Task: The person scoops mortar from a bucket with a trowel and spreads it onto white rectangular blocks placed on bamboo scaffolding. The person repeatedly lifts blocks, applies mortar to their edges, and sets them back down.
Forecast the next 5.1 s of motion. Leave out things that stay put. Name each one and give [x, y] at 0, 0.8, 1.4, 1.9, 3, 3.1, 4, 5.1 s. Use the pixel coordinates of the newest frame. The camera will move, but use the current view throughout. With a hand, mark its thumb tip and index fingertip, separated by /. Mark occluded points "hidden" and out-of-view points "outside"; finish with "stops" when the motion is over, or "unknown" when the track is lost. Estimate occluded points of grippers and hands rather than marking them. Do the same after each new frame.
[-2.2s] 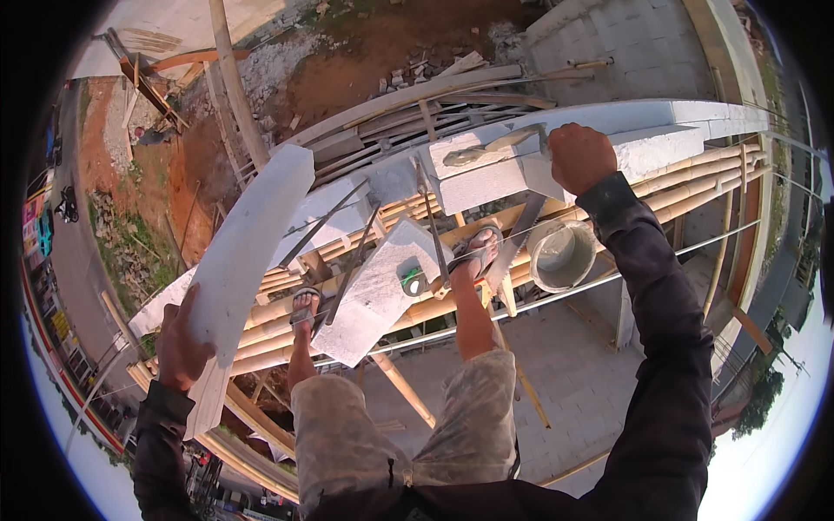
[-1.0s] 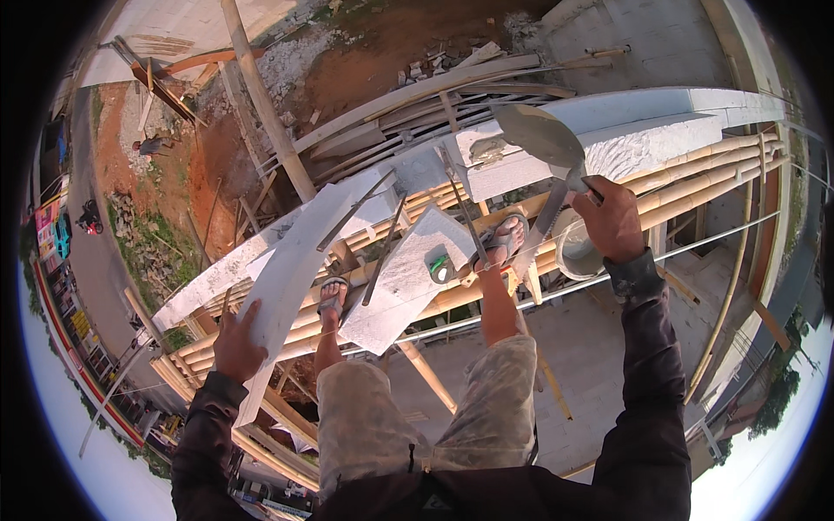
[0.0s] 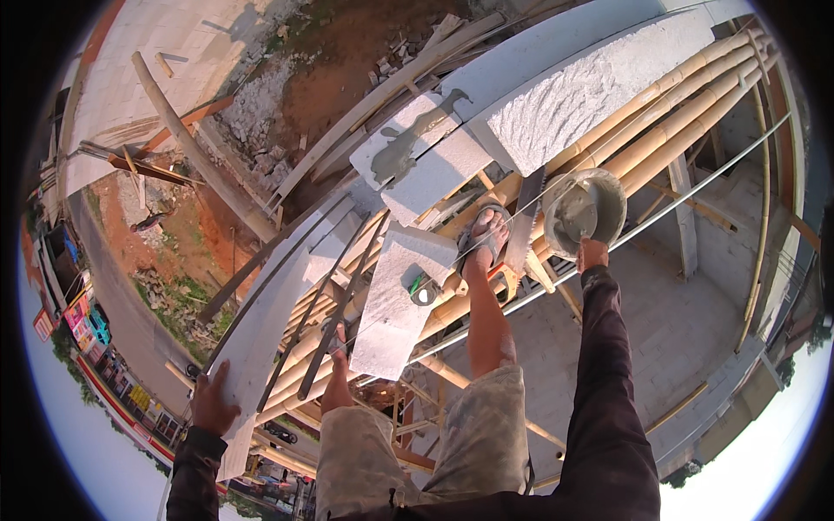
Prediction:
metal mortar trowel: [581, 221] outside [522, 33] [443, 106] [610, 241] [630, 223] [550, 23] [445, 92]
long smooth white block: [258, 339] [271, 322] [267, 335] [262, 337] [269, 316] [268, 310] [266, 328] [260, 333]
left hand: [235, 414]/[222, 362] [251, 405]/[234, 360] [263, 410]/[240, 363] [256, 407]/[237, 360] [230, 404]/[218, 349] [233, 402]/[220, 349] [255, 404]/[235, 357] [249, 402]/[233, 356]
right hand: [582, 237]/[579, 246] [640, 5]/[619, 1] [485, 41]/[467, 48] [438, 157]/[423, 178] [590, 271]/[587, 271] [605, 260]/[602, 259] [537, 27]/[515, 22] [453, 99]/[427, 110]

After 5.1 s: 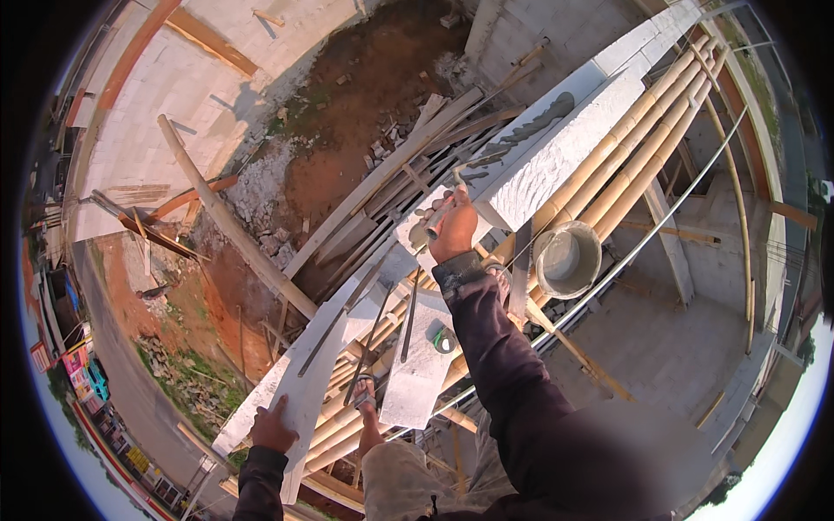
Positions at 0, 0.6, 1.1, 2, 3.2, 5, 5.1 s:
metal mortar trowel: [459, 182] [570, 266] [602, 267] [480, 177] [594, 269] [558, 268] [558, 268]
long smooth white block: [308, 378] [310, 370] [303, 365] [301, 366] [230, 284] [500, 139] [503, 141]
left hand: [296, 439]/[281, 398] [278, 442]/[268, 392] [282, 435]/[274, 387] [280, 434]/[276, 392] [189, 401]/[174, 330] [475, 186]/[495, 136] [473, 189]/[493, 139]
right hand: [463, 187]/[448, 195] [570, 284]/[574, 285] [614, 301]/[609, 304] [511, 202]/[510, 195] [590, 292]/[588, 298] [561, 369]/[561, 370] [561, 369]/[560, 370]

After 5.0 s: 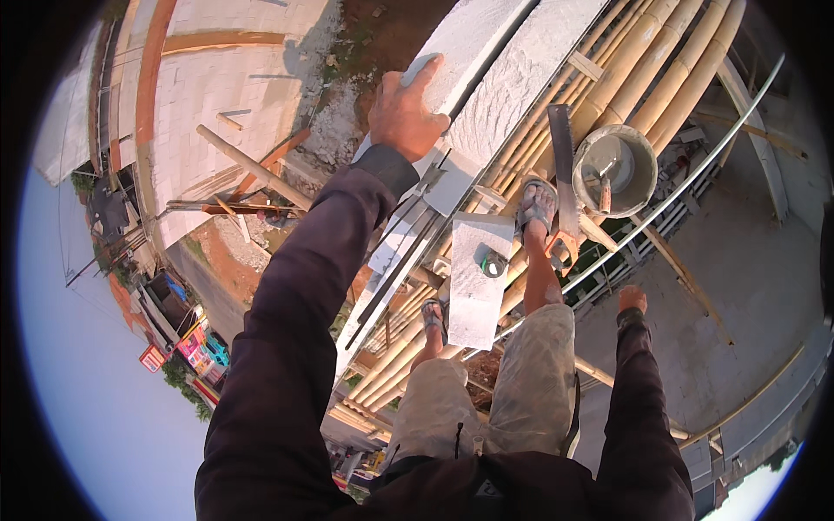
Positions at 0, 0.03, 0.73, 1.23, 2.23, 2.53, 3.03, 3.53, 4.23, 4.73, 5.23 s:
long smooth white block: [450, 59] [457, 60] [443, 79] [445, 79] [446, 81] [440, 112] [441, 123] [459, 119] [473, 101] [471, 101] [520, 102]
left hand: [440, 118]/[439, 59] [440, 121]/[439, 63] [434, 136]/[423, 82] [442, 132]/[427, 82] [439, 153]/[414, 105] [403, 229]/[394, 195] [308, 223]/[320, 214] [405, 162]/[424, 168] [393, 183]/[405, 180] [395, 183]/[407, 184] [399, 141]/[403, 124]
right hand: [624, 293]/[624, 293] [625, 292]/[624, 293] [618, 291]/[619, 292] [608, 279]/[608, 280] [484, 78]/[471, 38] [475, 122]/[425, 77] [474, 109]/[429, 71] [487, 126]/[440, 78] outside outside outside

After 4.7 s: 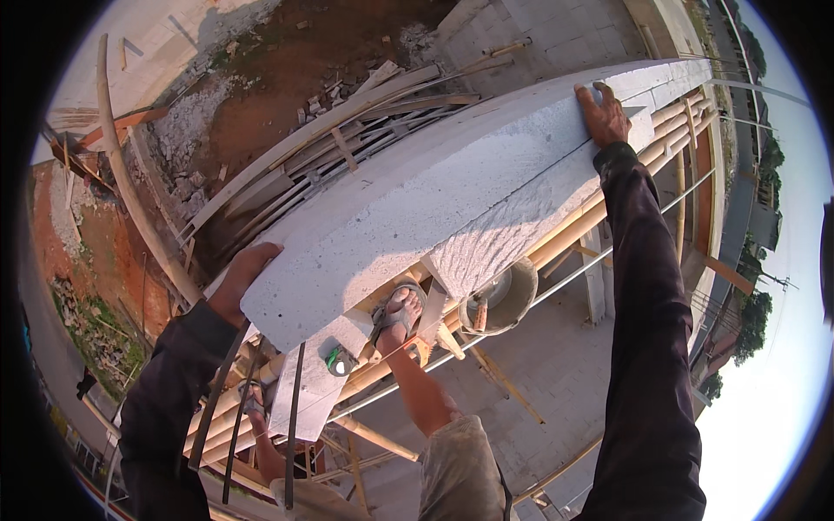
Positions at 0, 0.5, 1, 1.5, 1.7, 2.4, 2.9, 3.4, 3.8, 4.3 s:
long smooth white block: [424, 195] [444, 207] [478, 160] [459, 148] [463, 152] [370, 205] [352, 201] [374, 215] [398, 208] [400, 210]
thin guide string: hidden hidden hidden hidden hidden [383, 304] [348, 320] [355, 353] stops
left hand: [278, 256]/[290, 261] [322, 208]/[325, 182] [512, 106]/[489, 121] [493, 103]/[489, 108] [506, 102]/[497, 110] [310, 201]/[312, 213] [302, 200]/[313, 208] [293, 222]/[306, 222] [300, 215]/[314, 228] [298, 227]/[316, 236]
right hand: [578, 87]/[598, 86] [576, 95]/[588, 87] [574, 86]/[589, 81] [568, 176]/[550, 178] [573, 174]/[552, 180] [381, 302]/[384, 288] [345, 318]/[354, 304] [307, 296]/[324, 280] [305, 282]/[329, 277] [306, 278]/[330, 258]

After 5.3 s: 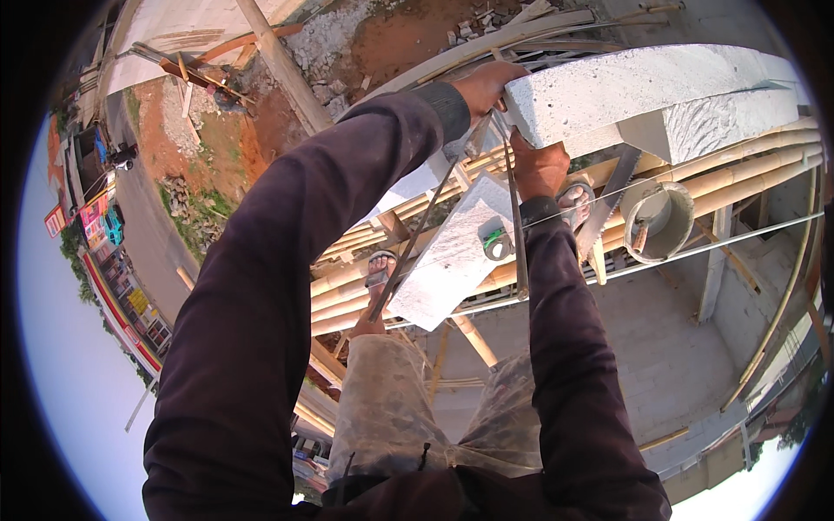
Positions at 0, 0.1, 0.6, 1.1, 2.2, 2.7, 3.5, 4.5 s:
long smooth white block: [632, 85] [632, 83] [625, 80] [698, 71] [636, 80] stops
thin guide string: [547, 218] [547, 218] [561, 201] hidden hidden hidden hidden hidden
left hand: [527, 84]/[543, 85] [523, 86]/[540, 84] [519, 85]/[531, 90] [593, 128]/[588, 41] [570, 129]/[588, 41] [487, 78]/[497, 43] [396, 202]/[393, 214] [422, 175]/[401, 179]
right hand: [509, 135]/[527, 141] [510, 136]/[526, 141] [545, 199]/[551, 203] [679, 216]/[663, 237] [708, 26]/[694, 42] [721, 115]/[701, 143] [512, 198]/[515, 203] [553, 152]/[552, 151]

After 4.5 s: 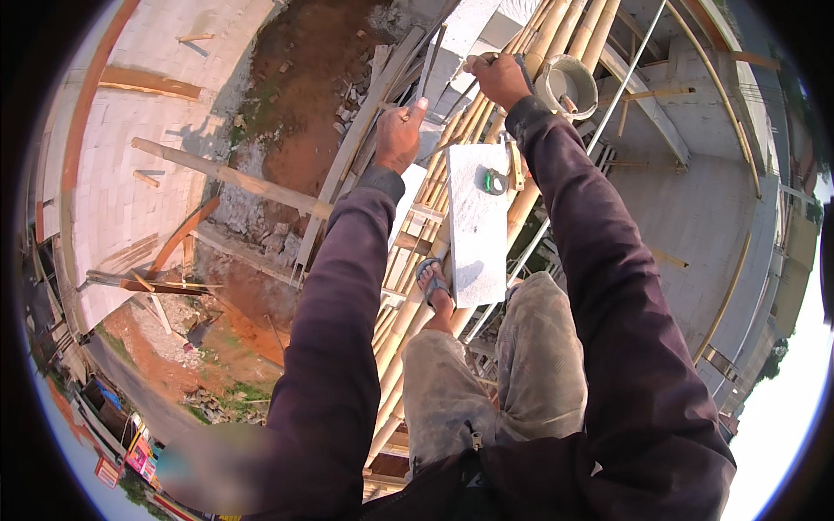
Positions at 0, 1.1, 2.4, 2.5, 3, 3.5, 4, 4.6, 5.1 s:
white rectangular block: [478, 224] [478, 224] [478, 224] [478, 224] [478, 224] [481, 227] [481, 222] [463, 225] [472, 206]
green and black tape measure: [494, 182] [494, 182] [494, 182] [494, 182] [494, 182] [494, 182] [516, 254] [483, 258] [507, 297]
thin guide string: hidden [347, 137] hidden hidden hidden [299, 228] stops
left hand: [424, 100]/[411, 125] [383, 109]/[379, 145] [397, 62]/[397, 79] [406, 76]/[404, 96] [432, 341]/[431, 334] [459, 282]/[441, 269] [470, 255]/[456, 245] [461, 251]/[437, 234] [451, 255]/[434, 239]
right hand: [470, 60]/[470, 66] [504, 362]/[503, 362] [486, 380]/[483, 382] [483, 378]/[481, 380] [485, 335]/[488, 334] [492, 190]/[514, 171] [516, 244]/[518, 242] [479, 253]/[478, 252] [501, 296]/[508, 292]

